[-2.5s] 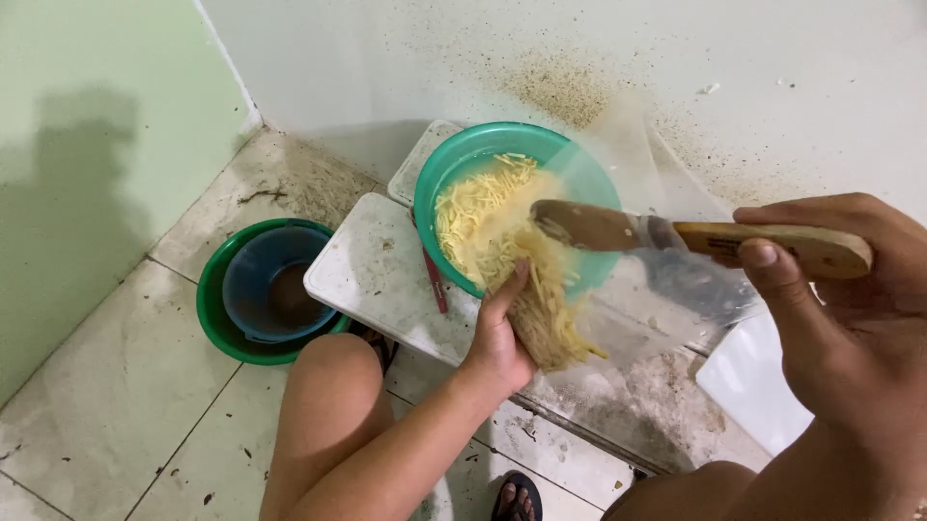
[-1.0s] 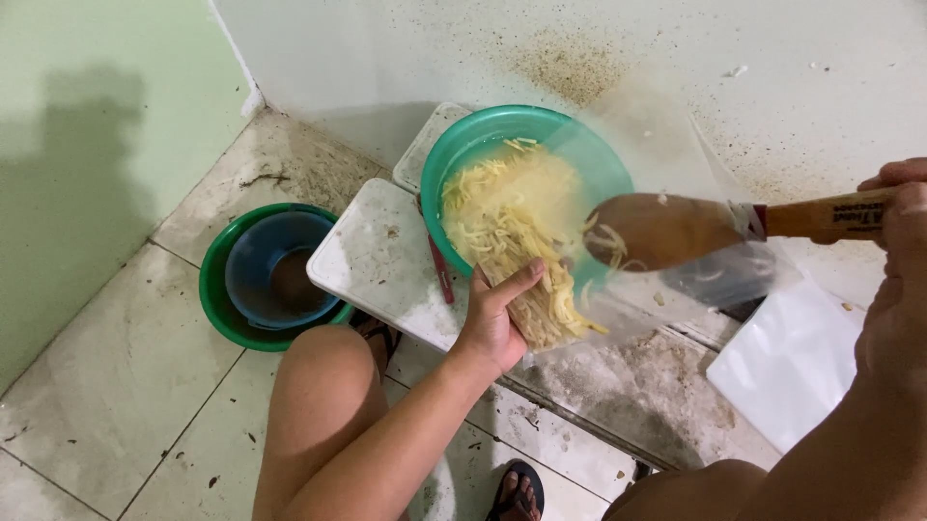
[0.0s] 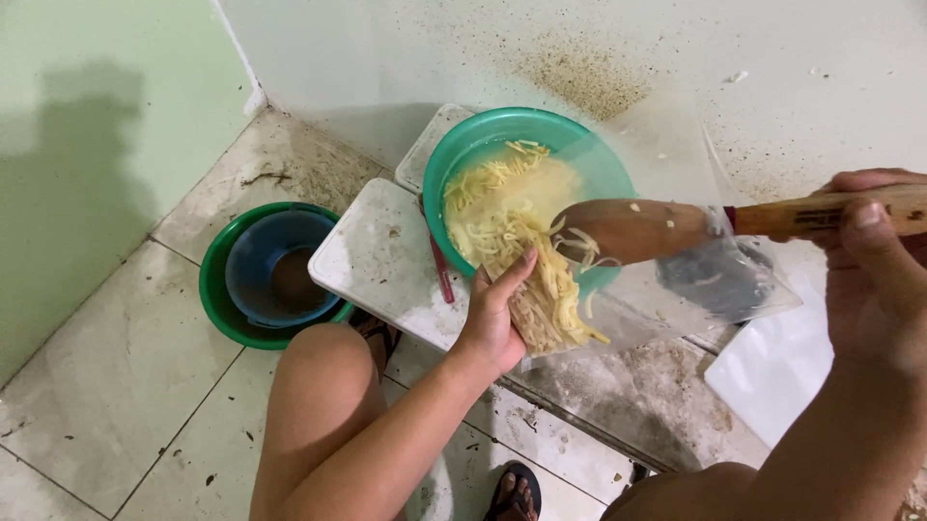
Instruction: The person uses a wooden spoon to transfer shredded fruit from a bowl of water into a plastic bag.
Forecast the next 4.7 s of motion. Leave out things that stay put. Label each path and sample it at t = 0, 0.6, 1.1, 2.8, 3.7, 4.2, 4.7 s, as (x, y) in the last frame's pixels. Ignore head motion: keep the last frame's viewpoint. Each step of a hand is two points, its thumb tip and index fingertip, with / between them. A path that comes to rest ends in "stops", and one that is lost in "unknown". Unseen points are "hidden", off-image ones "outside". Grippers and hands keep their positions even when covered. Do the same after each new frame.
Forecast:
wooden spoon: (721, 223) (733, 204) (731, 219) hidden (621, 195) (585, 213) (611, 234)
clear plastic bag of shredded fruit: (597, 243) (594, 240) (593, 238) (517, 190) (412, 153) (404, 154) (414, 155)
left hand: (532, 257)/(539, 246) (533, 262)/(535, 244) (528, 261)/(524, 245) (480, 231)/(463, 196) (370, 193)/(378, 163) (362, 196)/(372, 166) (369, 198)/(382, 170)
right hand: (863, 208)/(845, 182) (883, 189)/(864, 171) (884, 205)/(861, 181) unknown

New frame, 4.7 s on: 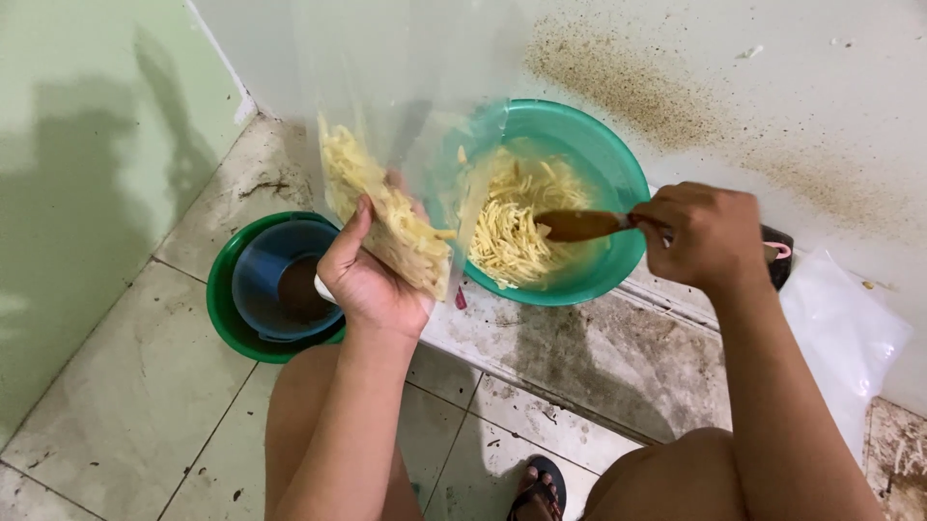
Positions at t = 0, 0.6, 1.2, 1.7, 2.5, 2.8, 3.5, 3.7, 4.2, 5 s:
wooden spoon: (611, 221) (578, 253) (571, 231) (583, 235) (615, 210) (624, 210) (607, 228) (578, 233) (557, 245) (557, 226)
clear plastic bag of shredded fruit: (403, 159) (408, 158) (413, 156) (415, 132) (388, 147) (385, 150) (415, 155) stops
left hand: (361, 208)/(372, 178) (368, 207)/(385, 179) (372, 209)/(378, 180) (363, 157)/(370, 134) (340, 183)/(353, 154) (335, 187)/(346, 157) (360, 196)/(374, 163) (366, 185)/(370, 160) (357, 183)/(367, 159) (351, 184)/(361, 158)
right hand: (647, 218)/(638, 214) (622, 255)/(611, 243) (605, 232)/(604, 225) (611, 245)/(620, 237) (651, 230)/(655, 207) (659, 233)/(659, 220) (648, 218)/(641, 223) (612, 223)/(610, 225) (591, 233)/(590, 238) (598, 218)/(593, 219)

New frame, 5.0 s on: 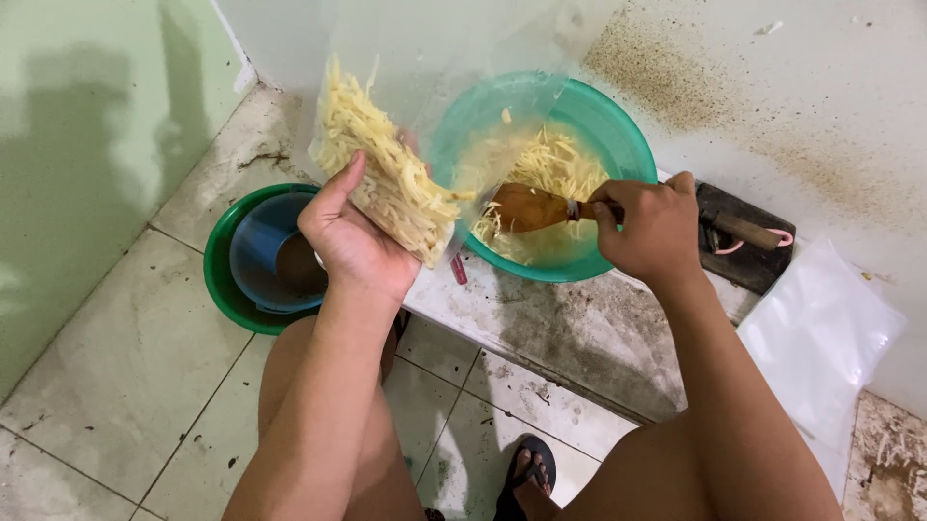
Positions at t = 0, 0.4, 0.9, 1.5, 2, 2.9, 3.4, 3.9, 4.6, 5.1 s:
wooden spoon: (562, 210) (568, 225) (539, 214) (540, 209) (537, 192) (538, 205) (557, 208) (544, 216) (565, 207) (532, 211)
right hand: (604, 203)/(600, 204) (618, 220)/(614, 224) (579, 205)/(571, 219) (576, 207)/(566, 208) (569, 199)/(563, 199) (572, 201)/(566, 207) (595, 206)/(588, 207) (586, 217)/(578, 222) (607, 208)/(595, 210) (565, 205)/(565, 217)

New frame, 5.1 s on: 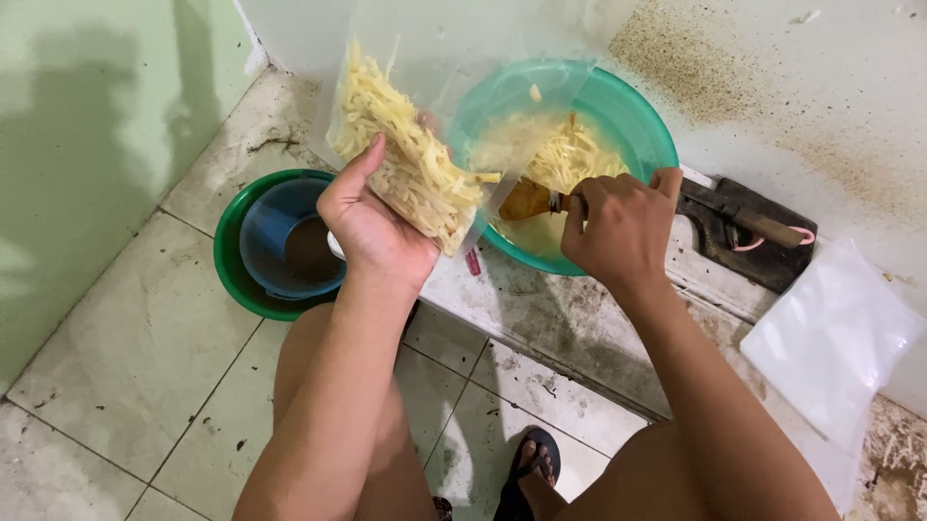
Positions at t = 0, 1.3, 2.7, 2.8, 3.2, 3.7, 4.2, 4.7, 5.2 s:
wooden spoon: (547, 201) (605, 195) (611, 182) (642, 169) (771, 131) (797, 133) (665, 172) (721, 138) (777, 150)
clear plastic bag of shredded fruit: (440, 119) (435, 114) (469, 124) (477, 119) (497, 136) (509, 159) (556, 197) (613, 182) (634, 190)
left hand: (374, 138)/(383, 118) (368, 136)/(376, 114) (385, 136)/(406, 114) (388, 136)/(417, 116) (401, 139)/(442, 124) (408, 158)/(449, 140) (490, 210)/(497, 166) (550, 215)/(557, 207) (558, 218)/(568, 208)
right hand: (582, 195)/(581, 208) (648, 196)/(637, 198) (652, 184)/(640, 188) (682, 175)/(668, 176) (839, 150)/(819, 147) (877, 145)/(859, 133) (743, 172)/(735, 148) (821, 115)/(831, 82) outside/(919, 95)

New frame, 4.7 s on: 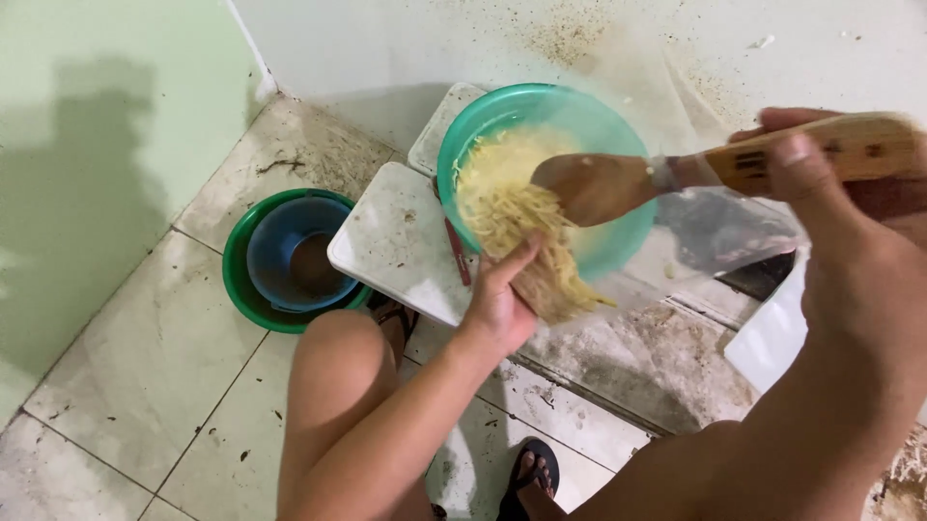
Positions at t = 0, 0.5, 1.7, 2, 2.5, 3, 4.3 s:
wooden spoon: (688, 171) (743, 181) (704, 168) (684, 171) (699, 171) (699, 165) (620, 182)
clear plastic bag of shredded fruit: (594, 210) (614, 216) (605, 220) (600, 218) (600, 219) (597, 222) (528, 154)
left hand: (534, 241)/(543, 233) (543, 244)/(553, 233) (520, 232)/(552, 220) (512, 232)/(544, 215) (523, 236)/(546, 218) (542, 245)/(541, 231) (492, 165)/(481, 118)
right hand: (776, 152)/(784, 121) (899, 149)/(869, 132) (836, 134)/(829, 110) (806, 134)/(804, 117) (828, 136)/(828, 132) (809, 137)/(811, 130) (698, 191)/(702, 181)

